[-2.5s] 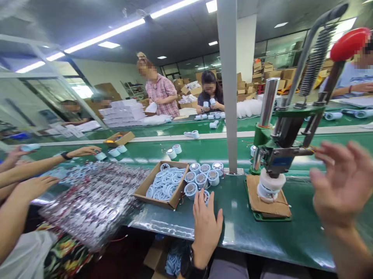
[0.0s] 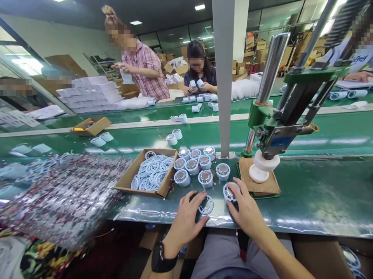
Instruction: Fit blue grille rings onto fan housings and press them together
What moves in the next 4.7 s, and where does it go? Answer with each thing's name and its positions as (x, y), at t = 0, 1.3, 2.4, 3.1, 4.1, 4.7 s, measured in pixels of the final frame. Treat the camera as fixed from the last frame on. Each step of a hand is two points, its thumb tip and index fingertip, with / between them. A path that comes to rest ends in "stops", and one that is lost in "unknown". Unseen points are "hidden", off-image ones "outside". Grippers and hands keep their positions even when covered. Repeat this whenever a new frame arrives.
blue fan housing: (231, 192) (233, 213) (243, 235) (222, 230) (227, 202) (239, 206)
blue grille ring: (206, 205) (233, 209) (244, 234) (223, 226) hidden hidden
left hand: (202, 213)/(205, 194) (234, 217)/(230, 198) (251, 255)/(226, 211) (235, 249)/(220, 216) (159, 161)/(157, 158) (207, 212)/(214, 212)
right hand: (231, 200)/(226, 184) (240, 216)/(246, 192) (248, 246)/(274, 216) (232, 229)/(230, 201) (228, 207)/(225, 194) (240, 213)/(235, 198)

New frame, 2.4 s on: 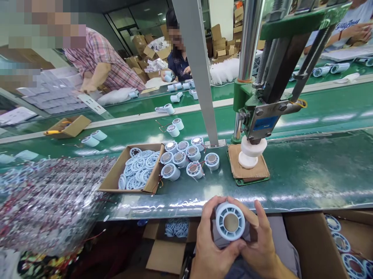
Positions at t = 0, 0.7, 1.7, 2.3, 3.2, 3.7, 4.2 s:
blue fan housing: (230, 223) (211, 219) (217, 190) (229, 193) (226, 202) (229, 217) (230, 219)
blue grille ring: (231, 222) (212, 214) hidden hidden hidden hidden hidden
blue grille ring: hidden hidden hidden (206, 196) (226, 199) (229, 215) (231, 218)
left hand: (238, 240)/(214, 200) (223, 236)/(209, 206) (142, 158)/(139, 154) (197, 202)/(205, 201) (228, 206)/(215, 184) (235, 237)/(211, 201) (238, 240)/(217, 205)
right hand: (235, 233)/(258, 203) (223, 216)/(218, 190) (218, 195)/(215, 182) (231, 199)/(225, 186) (233, 206)/(236, 183) (231, 232)/(254, 199) (232, 225)/(253, 197)

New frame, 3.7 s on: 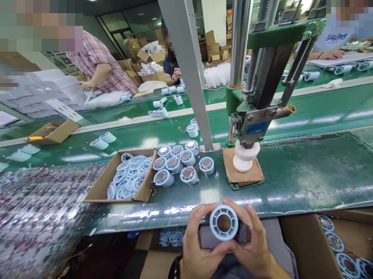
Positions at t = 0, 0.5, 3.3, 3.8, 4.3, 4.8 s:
blue fan housing: (224, 225) (225, 227) (215, 194) stops
blue grille ring: hidden hidden (185, 200) (146, 213) (153, 246) (203, 227)
blue fan housing: hidden hidden hidden (220, 226) (175, 179) (175, 179)
blue fan housing: hidden hidden hidden (222, 264) (167, 205) (168, 204)
left hand: (230, 246)/(205, 209) (233, 250)/(211, 212) (185, 207)/(189, 191) (148, 213)/(143, 204) (157, 254)/(154, 234) (212, 250)/(195, 212)
right hand: (226, 241)/(249, 205) (227, 233)/(248, 203) unknown

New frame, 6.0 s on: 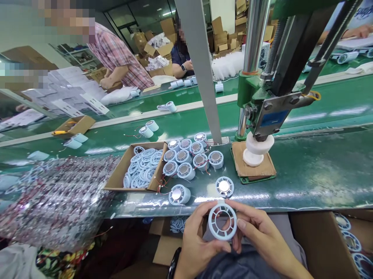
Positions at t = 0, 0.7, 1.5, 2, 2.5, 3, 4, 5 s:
blue grille ring: (223, 222) (221, 225) (219, 225) (219, 226) (221, 222) (221, 221) (183, 224) hidden
left hand: (234, 251)/(218, 204) (232, 252)/(217, 208) (236, 255)/(216, 209) (238, 256)/(217, 210) (214, 236)/(214, 204) (214, 236)/(215, 203) (187, 231)/(185, 222) (204, 206)/(206, 200)
right hand: (235, 219)/(222, 202) (234, 231)/(222, 206) (232, 230)/(219, 205) (230, 235)/(217, 207) (227, 230)/(219, 205) (227, 231)/(219, 205) (225, 190)/(225, 174) (227, 211)/(222, 192)

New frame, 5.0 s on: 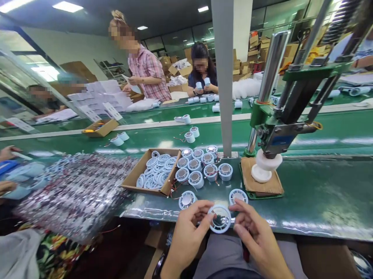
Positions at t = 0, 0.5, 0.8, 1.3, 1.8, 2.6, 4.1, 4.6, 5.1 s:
blue fan housing: (238, 199) (238, 199) (238, 199) (238, 199) (238, 199) (234, 213) (261, 168) (263, 171) (263, 169)
blue grille ring: (219, 219) (228, 229) (222, 247) (230, 233) (230, 236) (228, 217) (261, 162) (264, 164) (265, 163)
left hand: (215, 213)/(216, 208) (226, 231)/(230, 215) (232, 234)/(228, 214) (232, 252)/(222, 215) (242, 258)/(231, 215) (239, 230)/(225, 203) (272, 180)/(264, 159) (268, 188)/(256, 161) (165, 162)/(163, 159)
right hand: (235, 222)/(231, 203) (237, 229)/(231, 219) (229, 242)/(221, 220) (242, 229)/(237, 224) (240, 229)/(229, 224) (235, 219)/(242, 190) unknown

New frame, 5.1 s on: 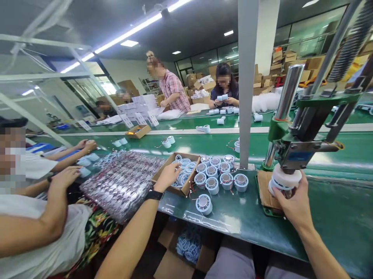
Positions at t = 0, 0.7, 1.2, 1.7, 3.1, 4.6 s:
blue fan housing: (282, 186) outside stops
blue grille ring: (284, 180) outside stops
blue grille ring: (178, 164) hidden hidden (241, 212) (242, 222) (256, 227)
blue fan housing: hidden hidden hidden (333, 170) (283, 238) (256, 230)

